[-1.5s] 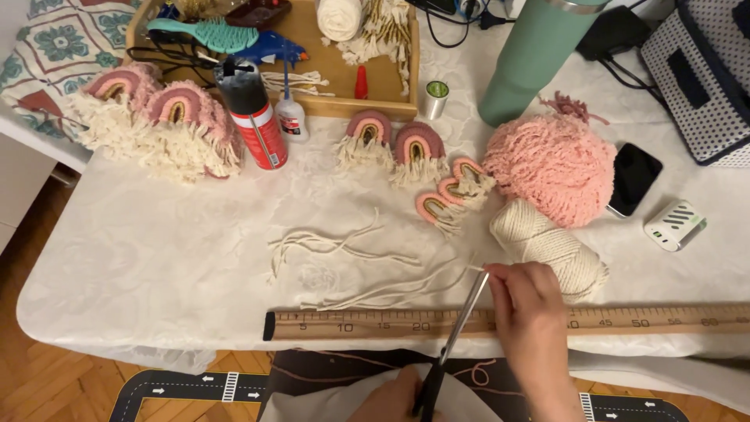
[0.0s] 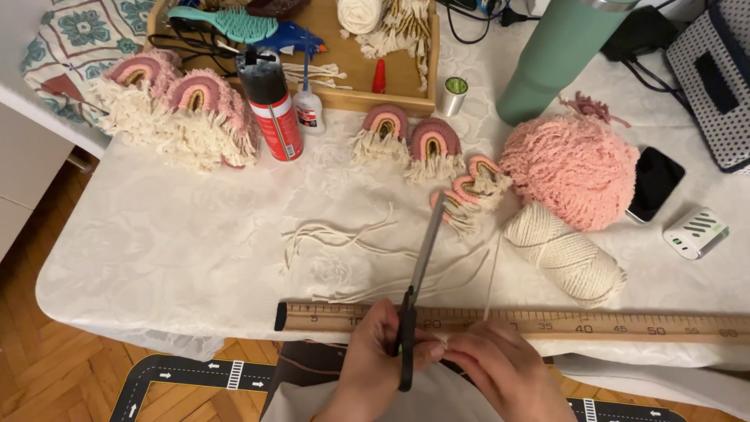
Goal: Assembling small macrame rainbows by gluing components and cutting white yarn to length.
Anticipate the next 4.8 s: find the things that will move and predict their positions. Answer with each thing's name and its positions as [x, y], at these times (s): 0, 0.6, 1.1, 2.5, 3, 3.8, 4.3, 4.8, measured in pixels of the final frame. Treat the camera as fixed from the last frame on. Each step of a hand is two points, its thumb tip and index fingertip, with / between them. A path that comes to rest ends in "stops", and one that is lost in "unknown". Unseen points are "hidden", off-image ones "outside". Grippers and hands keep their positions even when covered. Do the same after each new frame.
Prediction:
black-handled scissors: [412, 293] [347, 270] [285, 250] [450, 372] [461, 328] [456, 325] [428, 272] [425, 252]
length of white yarn: hidden hidden [380, 301] [404, 287] [399, 292] [396, 292] hidden hidden
left hand: [437, 348]/[411, 334] [346, 311]/[322, 305] [267, 295]/[247, 292] [443, 411]/[426, 401] [468, 400]/[450, 380] [463, 392]/[441, 378] [456, 325]/[430, 316] [447, 296]/[415, 289]
right hand: [454, 358]/[458, 338] [460, 325]/[456, 308] [480, 308]/[476, 290] [498, 272]/[502, 266] [491, 288]/[493, 279] [484, 300]/[482, 288] [474, 320]/[471, 305] [471, 309]/[460, 287]

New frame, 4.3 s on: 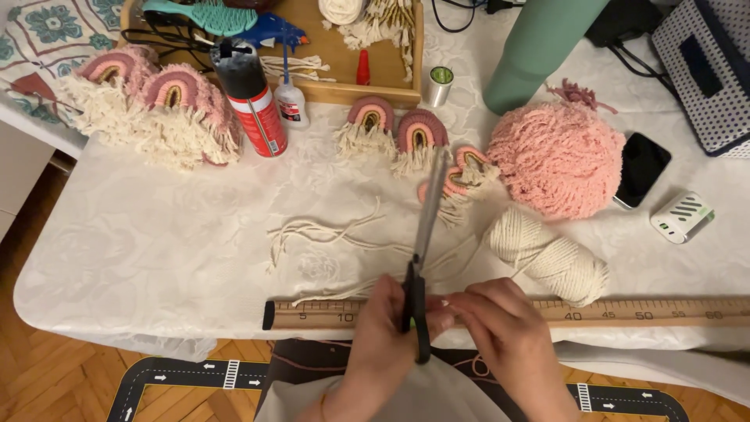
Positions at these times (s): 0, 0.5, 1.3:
black-handled scissors: [416, 265] [412, 245] [265, 178]
white yarn skein: [548, 256] [548, 256] [528, 266]
left hand: [445, 318]/[419, 310] [436, 289]/[402, 283] [348, 223]/[311, 223]
right hand: [462, 312]/[459, 297] [460, 301]/[448, 279] [574, 197]/[577, 187]

